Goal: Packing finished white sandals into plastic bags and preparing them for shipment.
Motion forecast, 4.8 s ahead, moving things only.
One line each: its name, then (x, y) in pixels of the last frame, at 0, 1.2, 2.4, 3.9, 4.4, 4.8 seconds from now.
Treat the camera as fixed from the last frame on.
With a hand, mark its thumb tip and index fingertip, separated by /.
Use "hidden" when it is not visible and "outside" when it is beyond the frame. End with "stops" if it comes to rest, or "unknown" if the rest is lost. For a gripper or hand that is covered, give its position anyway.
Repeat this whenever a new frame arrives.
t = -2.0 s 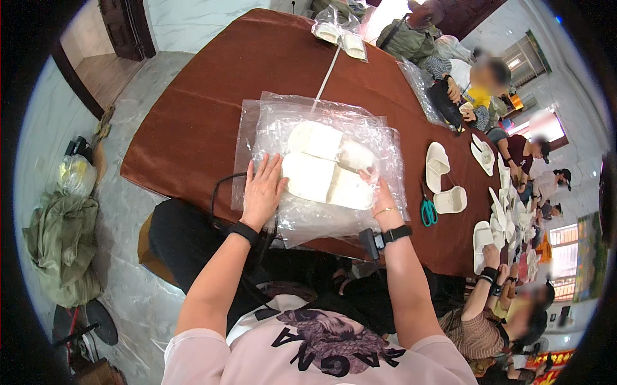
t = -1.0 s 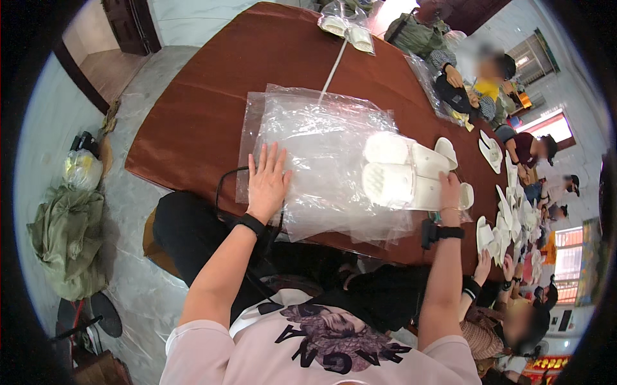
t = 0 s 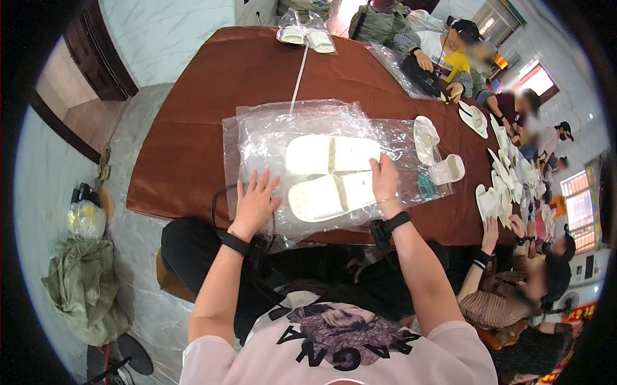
pair of white sandals: (333, 176) (436, 159) stops
stack of clear plastic bags: (294, 168) (322, 167) (316, 162) (309, 180) stops
clear plastic bag: (400, 162) (390, 164) (332, 161) hidden hidden hidden
left hand: (278, 198)/(277, 174) (234, 174)/(245, 166) (281, 183)/(273, 157) (149, 232)/(155, 230) (158, 228)/(161, 222) (116, 262)/(113, 249)
right hand: (376, 158)/(382, 159) (394, 188)/(398, 186) (326, 204)/(330, 176) (309, 276)/(306, 278) (308, 274)/(304, 274) (313, 267)/(307, 268)

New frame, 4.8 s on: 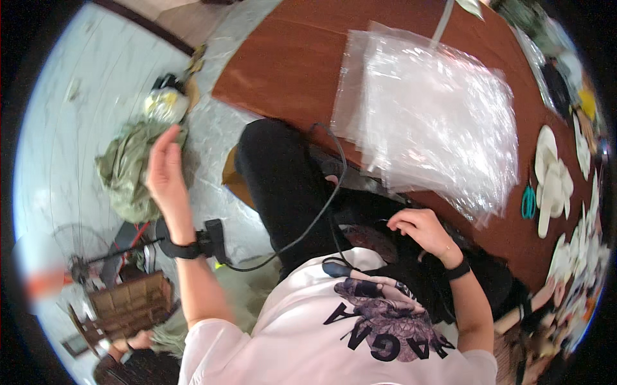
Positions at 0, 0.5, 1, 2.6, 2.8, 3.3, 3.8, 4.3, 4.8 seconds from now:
stack of clear plastic bags: (429, 120) (429, 120) (429, 120) (456, 127) (459, 123) (411, 94) (216, 84) (136, 263) hidden
left hand: (176, 145)/(178, 131) (305, 253)/(310, 232) (123, 203)/(137, 187) (401, 109)/(388, 108) (408, 106)/(403, 107) (359, 99)/(355, 96) (165, 169)/(159, 145) (177, 182)/(174, 163) (347, 91)/(349, 75)
right hand: (398, 226)/(392, 224) (331, 244)/(321, 243) (360, 208)/(355, 199) (432, 183)/(435, 156) (433, 181)/(437, 154) (447, 171)/(459, 150) (455, 174)/(461, 155) (450, 176)/(456, 163) (439, 174)/(445, 165)

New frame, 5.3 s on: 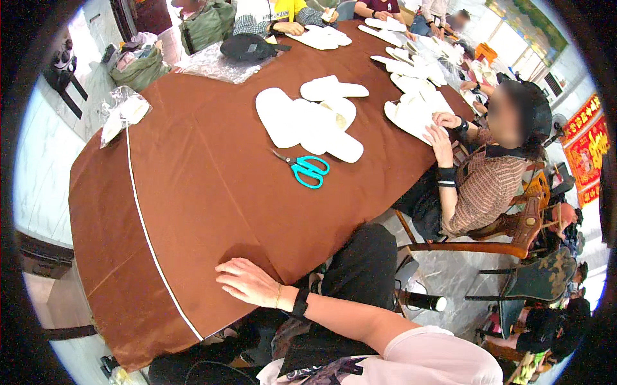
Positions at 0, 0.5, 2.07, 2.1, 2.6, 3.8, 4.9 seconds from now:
white slide sandal: hidden hidden hidden hidden hidden outside (197, 155)
white slide sandal: hidden hidden hidden hidden hidden outside (181, 202)
clear plastic bag: hidden hidden hidden hidden hidden outside (193, 183)
bagged pair of white sandals: hidden hidden hidden hidden hidden outside (136, 199)
left hand: (149, 238)/(138, 227) outside outside outside outside outside (83, 320)/(86, 307)
right hand: (226, 288)/(222, 281) (236, 274)/(232, 269) (207, 371)/(204, 370) (205, 369)/(203, 368) (212, 367)/(210, 366) (236, 347)/(229, 347) (253, 322)/(246, 322)

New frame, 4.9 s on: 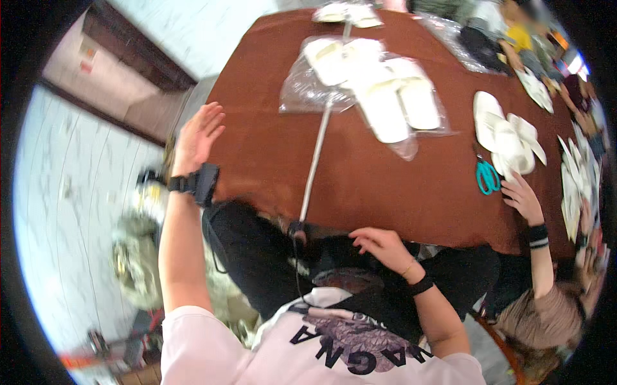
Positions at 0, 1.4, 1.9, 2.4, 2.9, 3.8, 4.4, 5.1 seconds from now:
white slide sandal: (415, 93) (415, 93) (415, 93) (415, 93) (415, 93) (415, 93) (423, 99) (452, 101)
white slide sandal: (382, 106) (382, 106) (382, 106) (382, 106) (382, 106) (382, 106) (391, 106) (465, 137)
clear plastic bag: (402, 106) (402, 106) (402, 106) (402, 106) (402, 106) (402, 106) (408, 108) (461, 124)
bagged pair of pink sandals: hidden hidden hidden hidden (219, 291) (387, 50) stops
bagged pair of white sandals: hidden (255, 299) (254, 303) (244, 301) (163, 306) (315, 73) (333, 82) (333, 82)
bagged pair of white sandals: hidden hidden hidden hidden (145, 275) (274, 60) (272, 83) (272, 83)
left hand: (200, 111)/(212, 108) (238, 304)/(231, 306) (256, 297)/(248, 297) (246, 304)/(245, 302) (155, 320)/(163, 312) (271, 60)/(278, 67) (316, 181)/(306, 160) (336, 195)/(336, 183)
right hand: (361, 241)/(353, 235) (298, 238)/(294, 235) (301, 245)/(297, 241) (299, 247)/(293, 244) (328, 246)/(322, 242) (348, 238)/(340, 230) (418, 151)/(421, 130) (427, 137)/(433, 132)

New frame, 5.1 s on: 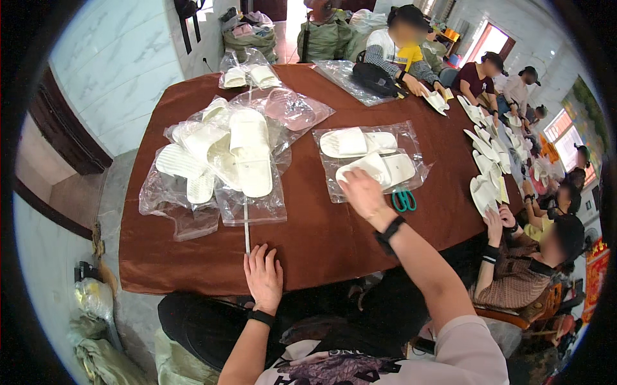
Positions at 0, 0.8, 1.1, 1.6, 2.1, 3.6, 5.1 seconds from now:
white slide sandal: (359, 142) (401, 144) (415, 145) (415, 145) (412, 146) (293, 208) (297, 207)
white slide sandal: (378, 171) (402, 171) (409, 172) (409, 172) (400, 180) (314, 250) (333, 241)
clear plastic bag: (371, 161) (392, 106) (332, 183) (277, 238) stops
teal-handled scissors: (403, 198) (403, 198) (403, 198) (404, 202) (403, 222) (313, 238) (363, 237)
left hand: (275, 262)/(272, 251) (276, 263)/(272, 251) (272, 263)/(267, 250) (342, 201)/(347, 197) (384, 156)/(378, 155) (274, 249)/(278, 248) (137, 318)/(134, 307)
right hand: (343, 183)/(347, 177) (405, 117)/(405, 115) (273, 212)/(274, 204) (411, 203)/(412, 196) (410, 232)/(406, 213) (321, 243)/(304, 222) (328, 239)/(333, 228)

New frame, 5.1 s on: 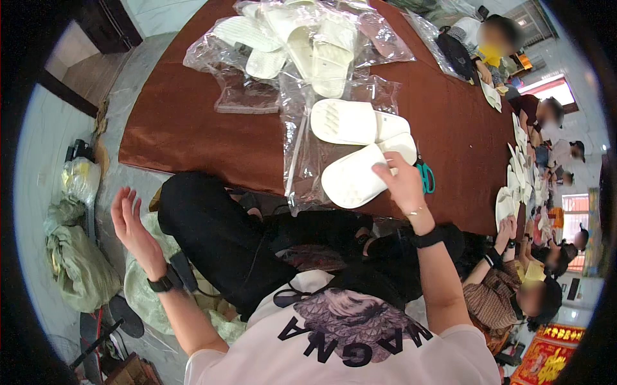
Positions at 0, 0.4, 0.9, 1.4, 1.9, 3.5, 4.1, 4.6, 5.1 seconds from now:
white slide sandal: (359, 123) (351, 123) (353, 130) (452, 131) (463, 131) stops
white slide sandal: (366, 173) (412, 167) (362, 138) (452, 134) (463, 134) stops
bagged pair of white sandals: (323, 58) (323, 58) (323, 58) (323, 58) (319, 47) (335, 165) (346, 163) (343, 162) (341, 164)
left hand: (124, 201)/(123, 187) (323, 130)/(321, 112) (310, 135)/(310, 109) (315, 137)/(320, 122) (319, 143)/(318, 136) (282, 143)/(286, 118) (289, 151)/(289, 127) stops
right hand: (378, 167)/(385, 159) (414, 181)/(418, 168) (388, 157)/(386, 149) (441, 112)/(440, 107) (288, 70)/(295, 58) (402, 152)/(402, 151) (427, 127)/(420, 119) (400, 207)/(393, 179) (431, 181)/(425, 178)

